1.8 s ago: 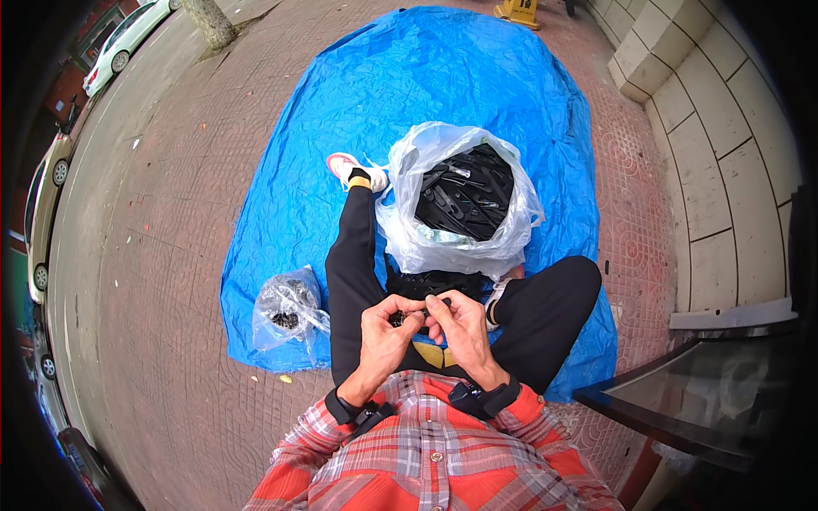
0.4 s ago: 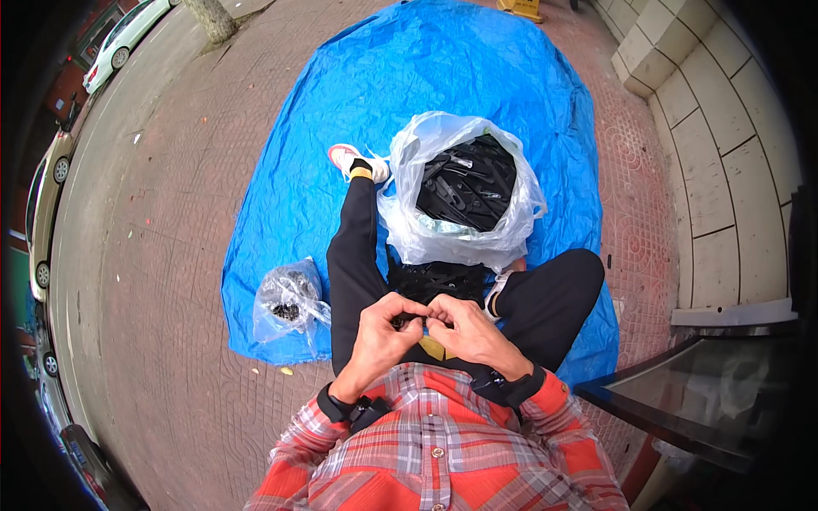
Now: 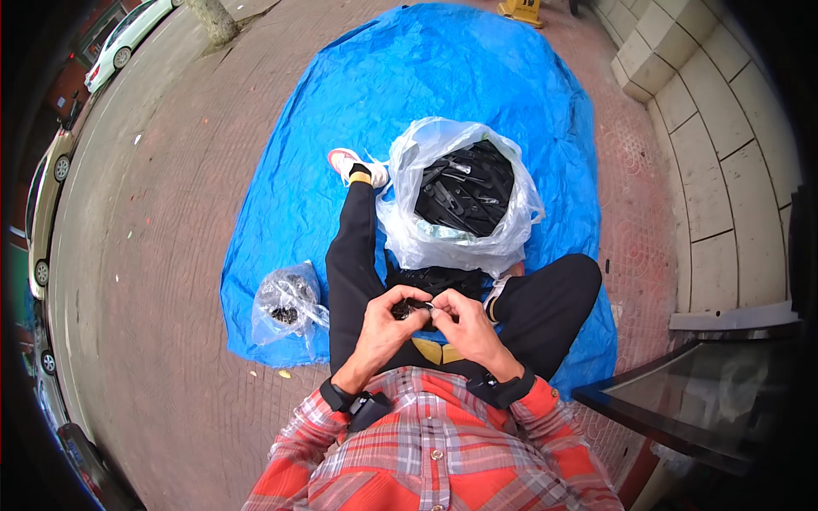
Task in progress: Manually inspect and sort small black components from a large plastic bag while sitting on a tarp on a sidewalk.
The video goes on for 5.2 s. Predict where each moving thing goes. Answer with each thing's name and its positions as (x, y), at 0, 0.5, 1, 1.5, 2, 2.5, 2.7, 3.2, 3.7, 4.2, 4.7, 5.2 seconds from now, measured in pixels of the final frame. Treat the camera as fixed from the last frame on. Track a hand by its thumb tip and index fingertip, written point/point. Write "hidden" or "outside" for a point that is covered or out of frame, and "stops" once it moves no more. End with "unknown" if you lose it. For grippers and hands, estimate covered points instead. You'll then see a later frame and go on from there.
black strap: (419, 304) (425, 310) (430, 316) (426, 324) (424, 310) (436, 283) hidden hidden hidden hidden hidden hidden
black strap: hidden hidden hidden hidden hidden hidden hidden (453, 198) (460, 261) (435, 311) (430, 317) (419, 324)
handful of small metal buckles: (400, 310) (398, 317) (401, 323) (400, 330) (396, 325) (393, 321) (384, 331) (383, 337) (398, 316) (391, 323) (388, 314) (389, 323)
left hand: (426, 311)/(425, 303) (429, 318)/(426, 312) (432, 325)/(430, 312) (428, 329)/(430, 312) (416, 303)/(422, 325) (398, 305)/(411, 297) (389, 307)/(403, 304) (396, 317)/(408, 313) (408, 296)/(418, 298) (407, 299)/(415, 295) (415, 318)/(419, 302) (420, 331)/(422, 313)
right hand: (434, 313)/(436, 310) (432, 306)/(421, 306) (441, 312)/(443, 299) (437, 318)/(432, 331) (434, 309)/(439, 327) (445, 293)/(448, 290) (454, 233)/(455, 227) (456, 205)/(456, 198) (481, 254)/(462, 246) (447, 322)/(441, 308) (438, 328)/(431, 320) (437, 327)/(434, 332)

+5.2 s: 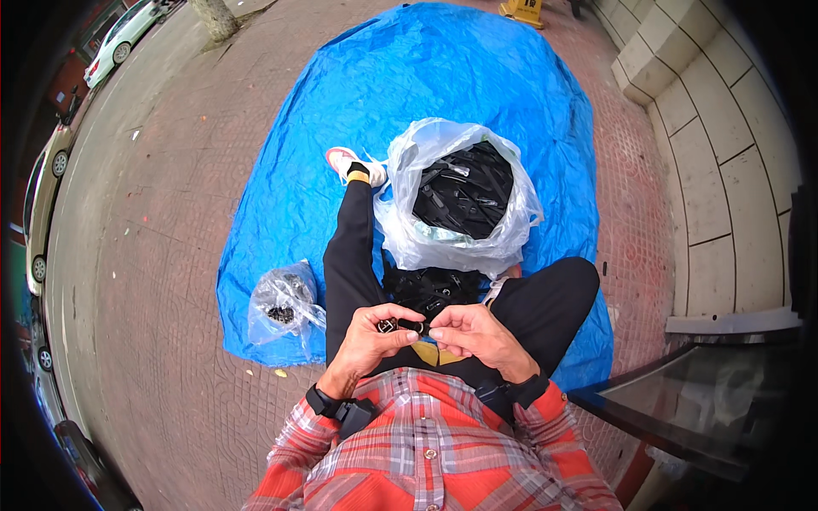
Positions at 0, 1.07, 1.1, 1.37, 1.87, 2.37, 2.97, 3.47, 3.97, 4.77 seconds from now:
black strap: (417, 327) (430, 300) (434, 300) (432, 299) (430, 302) (426, 306) (424, 310) (425, 311) (414, 312) (411, 316)
left hand: (418, 334)/(420, 317) (423, 312)/(417, 299) (423, 312)/(417, 298) (425, 308)/(422, 298) (420, 310)/(416, 306) (412, 309)/(417, 304) (414, 314)/(416, 308) (416, 317)/(417, 311) (415, 309)/(417, 304) (414, 320)/(415, 307)
right hand: (435, 331)/(432, 336) (429, 295)/(431, 299) (429, 295)/(432, 297) (433, 290)/(426, 303) (425, 297)/(422, 308) (428, 297)/(423, 309) (432, 297)/(427, 310) (433, 299)/(428, 313) (417, 310)/(424, 310) (424, 317)/(424, 321)

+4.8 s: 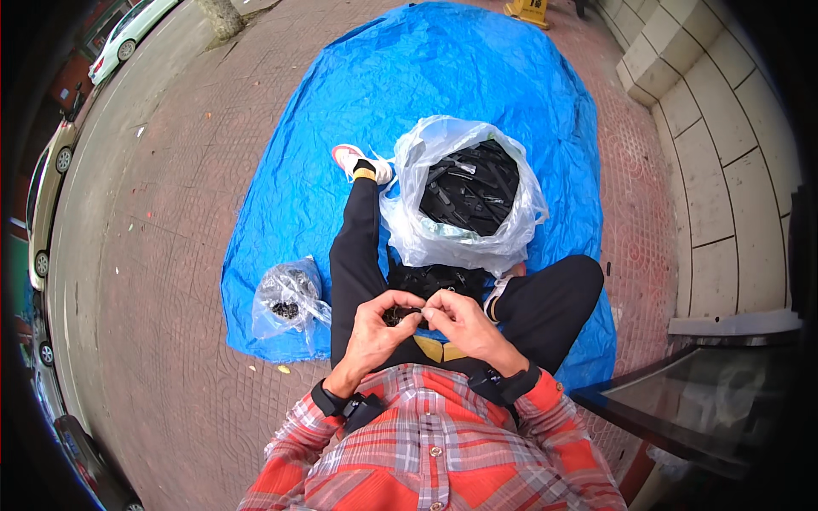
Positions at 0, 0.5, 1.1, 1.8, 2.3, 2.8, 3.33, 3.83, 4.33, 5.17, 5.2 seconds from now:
black strap: hidden hidden hidden hidden hidden (478, 207) (445, 304) (441, 316) (425, 312) (421, 305) (421, 306)
left hand: (419, 314)/(421, 301) (426, 319)/(423, 310) (435, 331)/(434, 318) (418, 294)/(425, 306) (393, 292)/(404, 290) (401, 305)/(410, 296) (402, 306)/(409, 293) (410, 303)/(418, 291) (413, 307)/(421, 297) (420, 313)/(419, 300) (420, 313)/(419, 299)
right hand: (429, 311)/(429, 315) (426, 303)/(419, 306) (436, 316)/(438, 307) (433, 301)/(436, 323) (462, 246)/(464, 242) (480, 214)/(480, 208) (448, 319)/(442, 300) (451, 327)/(438, 311) (448, 326)/(434, 317) (426, 311)/(436, 296) (420, 315)/(432, 301)

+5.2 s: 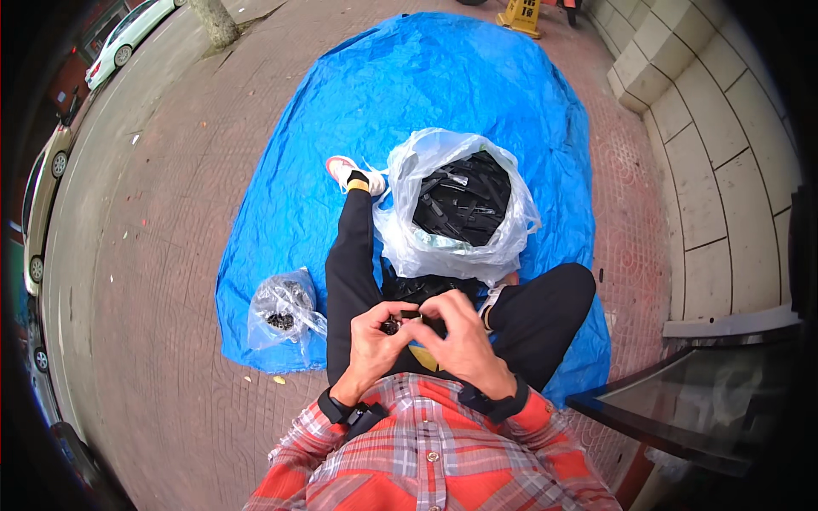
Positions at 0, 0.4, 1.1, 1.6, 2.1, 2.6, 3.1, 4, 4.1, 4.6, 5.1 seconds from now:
left hand: (416, 322)/(414, 308) (419, 314)/(415, 302) (415, 309)/(420, 301) (413, 313)/(416, 307) (415, 317)/(416, 311) (418, 318)/(417, 312) (414, 314)/(416, 303) (423, 331)/(423, 317) (423, 331)/(421, 316) (427, 330)/(424, 320) (432, 339)/(432, 324)
right hand: (416, 324)/(428, 310) (425, 302)/(429, 306) (431, 301)/(426, 308) (429, 305)/(424, 313) (433, 307)/(427, 315) (435, 307)/(428, 316) (420, 332)/(423, 310) (429, 327)/(429, 323) (430, 326)/(425, 326) (433, 313)/(429, 318) (433, 325)/(432, 320)

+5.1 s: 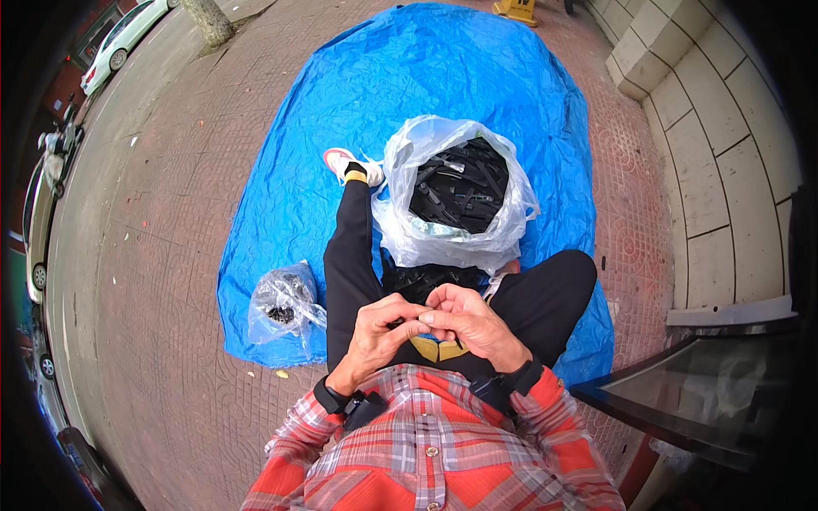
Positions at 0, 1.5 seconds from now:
handful of small metal buckles: (395, 324) (384, 310)
left hand: (428, 329)/(428, 314) (387, 291)/(398, 288)
right hand: (429, 315)/(429, 309) (455, 208)/(460, 202)

